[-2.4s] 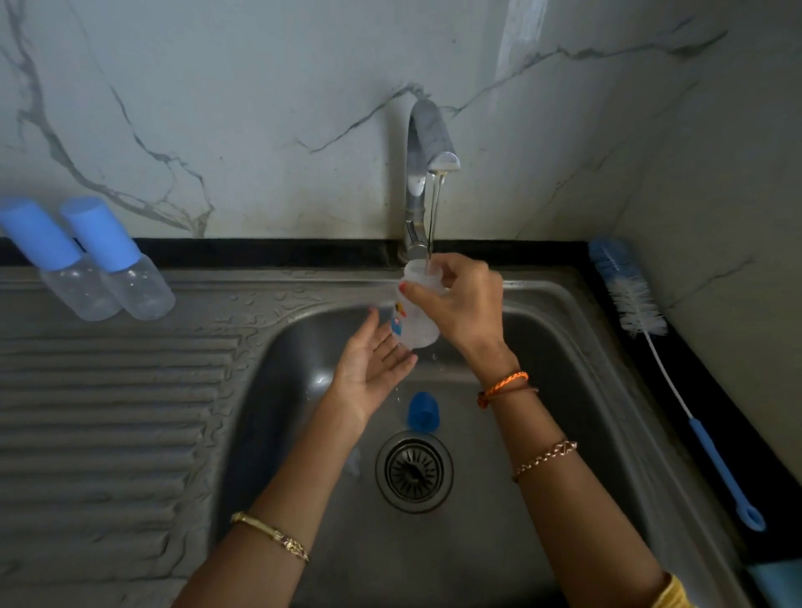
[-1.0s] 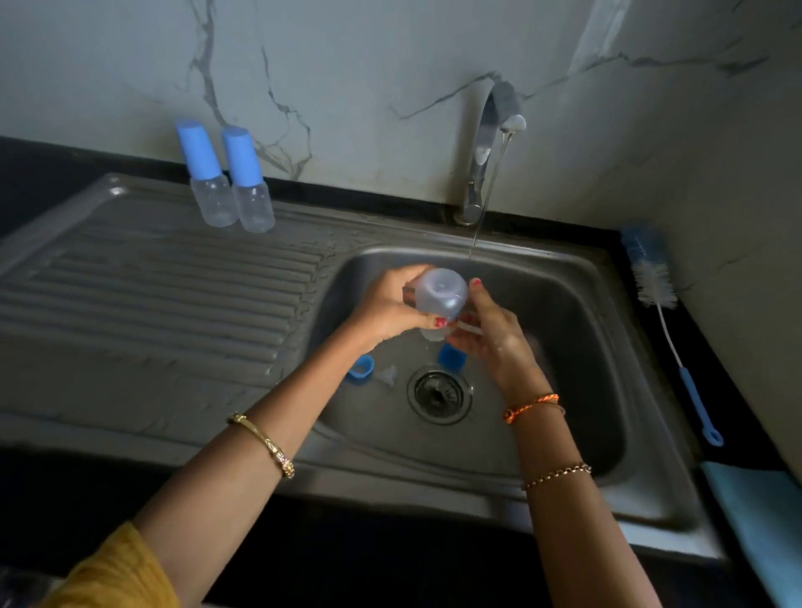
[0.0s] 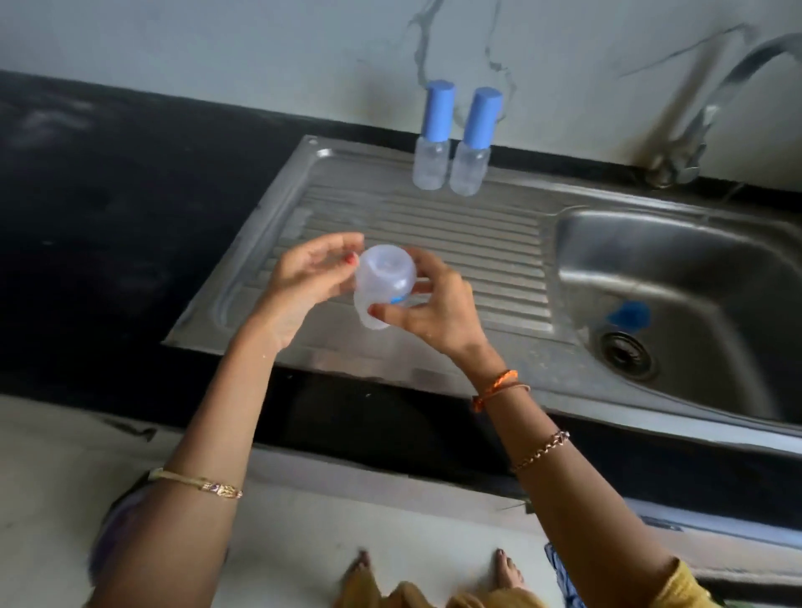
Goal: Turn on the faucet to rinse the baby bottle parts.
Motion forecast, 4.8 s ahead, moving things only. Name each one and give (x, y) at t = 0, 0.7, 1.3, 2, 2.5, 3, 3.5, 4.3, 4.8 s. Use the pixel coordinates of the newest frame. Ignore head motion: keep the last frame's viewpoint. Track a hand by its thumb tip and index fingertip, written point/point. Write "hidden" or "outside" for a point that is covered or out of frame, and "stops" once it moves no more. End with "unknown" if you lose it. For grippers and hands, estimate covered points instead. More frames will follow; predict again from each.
clear printed baby bottle: (383, 285) (257, 285) (262, 296) (262, 296) hidden hidden hidden hidden hidden
blue screw ring: (562, 330) (562, 330) (562, 330) (562, 330) (562, 330) (568, 329) (591, 290) (723, 195) (735, 204)
left hand: (358, 260)/(364, 240) (216, 248)/(222, 252) (234, 237)/(215, 218) (609, 303)/(621, 294) (583, 310)/(577, 298) (564, 317)/(541, 312) (573, 282)/(566, 284) (686, 184)/(702, 205) (706, 191)/(712, 210)
right hand: (368, 308)/(393, 253) (236, 309)/(267, 258) (316, 295)/(329, 264) (691, 313)/(688, 305) (606, 324)/(601, 305) (561, 314)/(559, 312) (597, 286)/(591, 293) (730, 203)/(701, 201) (747, 200)/(714, 203)

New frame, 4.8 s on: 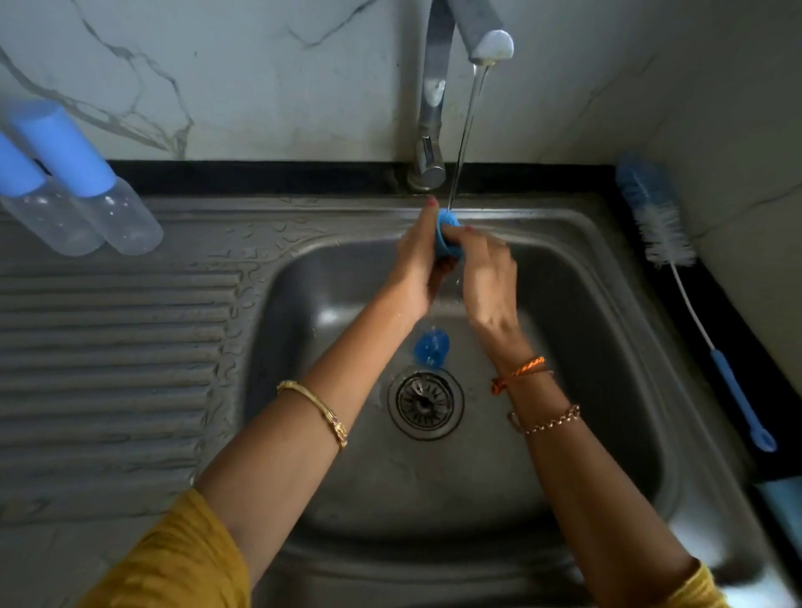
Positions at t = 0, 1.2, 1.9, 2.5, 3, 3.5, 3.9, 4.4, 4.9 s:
blue screw ring: (447, 233) (460, 198) (445, 222) (443, 229) (448, 238) (457, 233) (445, 212) (457, 219) (442, 231)
left hand: (438, 207)/(460, 225) (453, 186)/(466, 191) (422, 185)/(453, 226) (432, 201)/(455, 232) (435, 227)/(436, 223) (450, 250)/(452, 230) (436, 212)/(438, 184) (435, 237)/(437, 216) (427, 266)/(436, 254)
right hand: (459, 227)/(430, 232) (460, 204)/(446, 210) (438, 242)/(436, 230) (442, 244)/(441, 237) (463, 234)/(445, 237) (465, 214)/(440, 220) (451, 192)/(437, 217) (440, 216)/(459, 194) (441, 229)/(445, 203)

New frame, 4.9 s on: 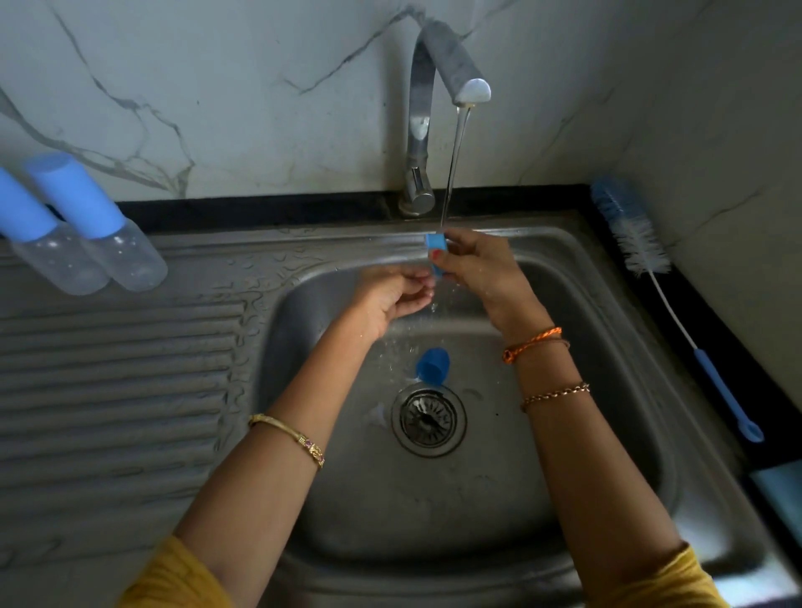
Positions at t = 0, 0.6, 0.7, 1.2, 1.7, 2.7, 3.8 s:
blue screw ring: (436, 252) (452, 328) (481, 304) (433, 414) outside outside hidden
left hand: (423, 285)/(431, 274) (404, 346)/(416, 331) (395, 310)/(400, 290) (352, 388)/(364, 373) outside outside (381, 417)/(380, 379)
right hand: (435, 251)/(436, 226) (440, 331)/(446, 302) (471, 296)/(474, 269) (417, 419)/(442, 367) outside outside (420, 398)/(402, 380)

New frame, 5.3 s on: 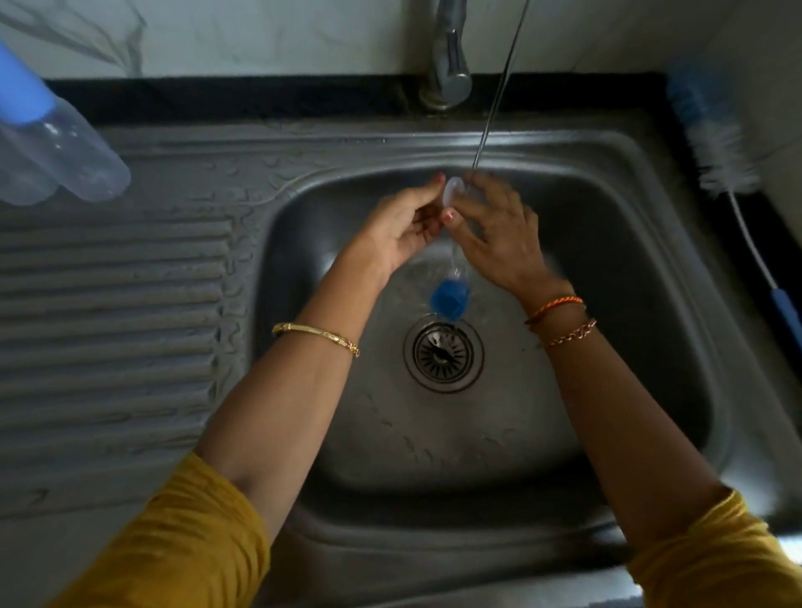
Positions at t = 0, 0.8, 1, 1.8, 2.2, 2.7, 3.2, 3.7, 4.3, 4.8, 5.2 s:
clear silicone nipple: (454, 193) (472, 170) (478, 168) (481, 158) (468, 145) (478, 143) (472, 156) (493, 148) (486, 225) (477, 384) (482, 389)
left hand: (444, 183)/(451, 190) (457, 154)/(466, 173) (467, 162)/(479, 160) (465, 144)/(484, 174) (447, 124)/(457, 158) (465, 131)/(481, 161) (459, 175)/(463, 173) (468, 163)/(478, 150) (453, 268)/(458, 254) (436, 373)/(437, 355) (398, 362)/(395, 325)
right hand: (443, 212)/(438, 189) (475, 170)/(458, 198) (483, 157)/(470, 188) (479, 141)/(480, 177) (466, 174)/(458, 155) (490, 135)/(472, 134) (471, 152)/(454, 137) (500, 152)/(482, 143) (472, 225)/(481, 219) (476, 385)/(492, 365) (480, 368)/(484, 352)

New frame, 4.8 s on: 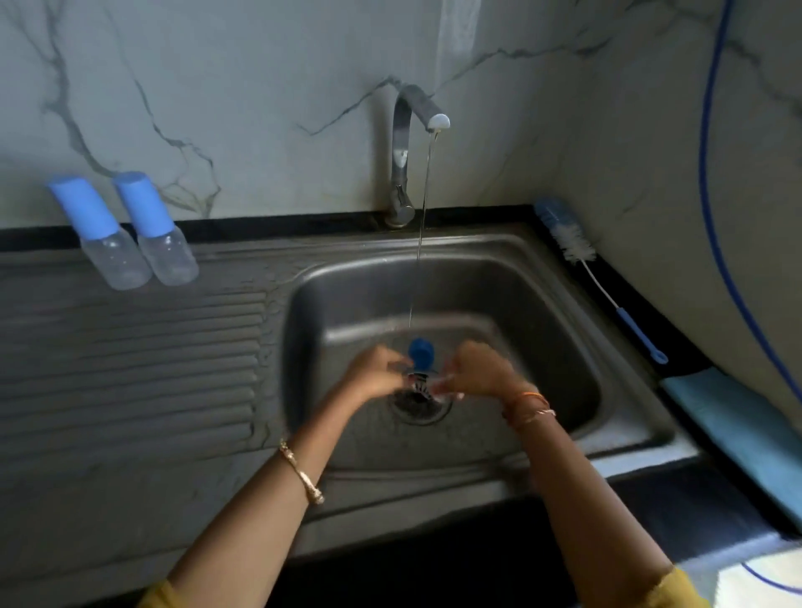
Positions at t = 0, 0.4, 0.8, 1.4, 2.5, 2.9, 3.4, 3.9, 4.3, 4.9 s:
clear silicone nipple: (437, 382) (437, 371) (293, 370) outside outside hidden hidden hidden hidden hidden
translucent blue bottle cap: (421, 353) (421, 353) (421, 353) (421, 353) (421, 353) (421, 353) (416, 353) (404, 293) (422, 259) (416, 250)
left hand: (409, 382)/(409, 374) (381, 371)/(377, 350) (229, 377)/(237, 361) outside (257, 397)/(266, 374) (387, 340)/(387, 325) (393, 338)/(394, 332) (393, 282)/(399, 292) (416, 244)/(426, 244) (402, 234)/(414, 244)
right hand: (439, 390)/(449, 379) (436, 365)/(439, 361) (296, 370)/(300, 347) outside (301, 394)/(294, 372) (432, 360)/(424, 357) (428, 351)/(422, 335) (419, 286)/(424, 283) (434, 244)/(420, 257) (429, 253)/(419, 255)

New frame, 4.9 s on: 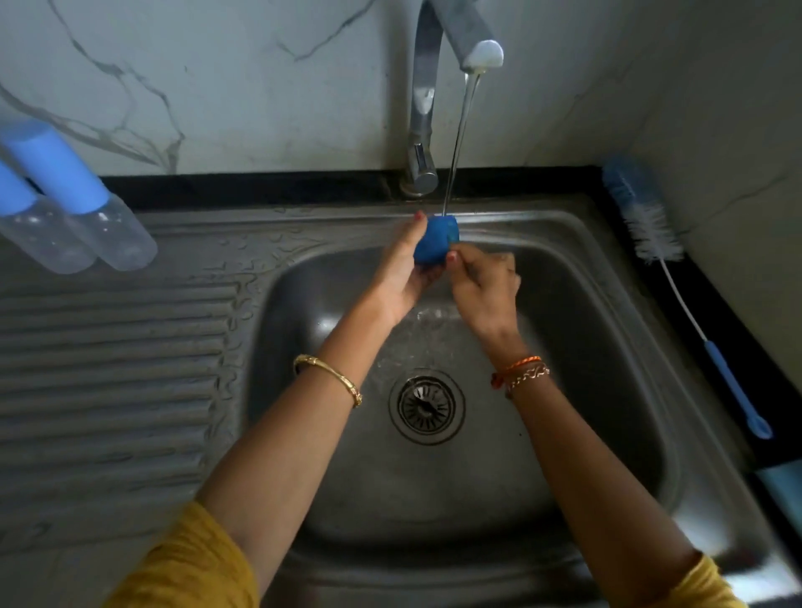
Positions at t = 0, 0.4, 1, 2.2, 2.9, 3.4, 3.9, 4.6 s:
translucent blue bottle cap: (436, 239) (444, 243) (442, 227) (448, 223) (447, 228) (465, 233) (428, 210) (467, 197)
left hand: (418, 217)/(435, 227) (427, 216)/(450, 221) (418, 203)/(441, 213) (437, 181)/(451, 212) (421, 216)/(442, 227) (452, 201)/(450, 216) (416, 216)/(432, 210) (400, 253)/(407, 250)
right hand: (452, 249)/(439, 248) (455, 240)/(444, 249) (430, 235)/(425, 246) (459, 221)/(448, 249) (447, 217)/(442, 228) (474, 246)/(457, 232) (414, 216)/(430, 173) (448, 191)/(473, 172)

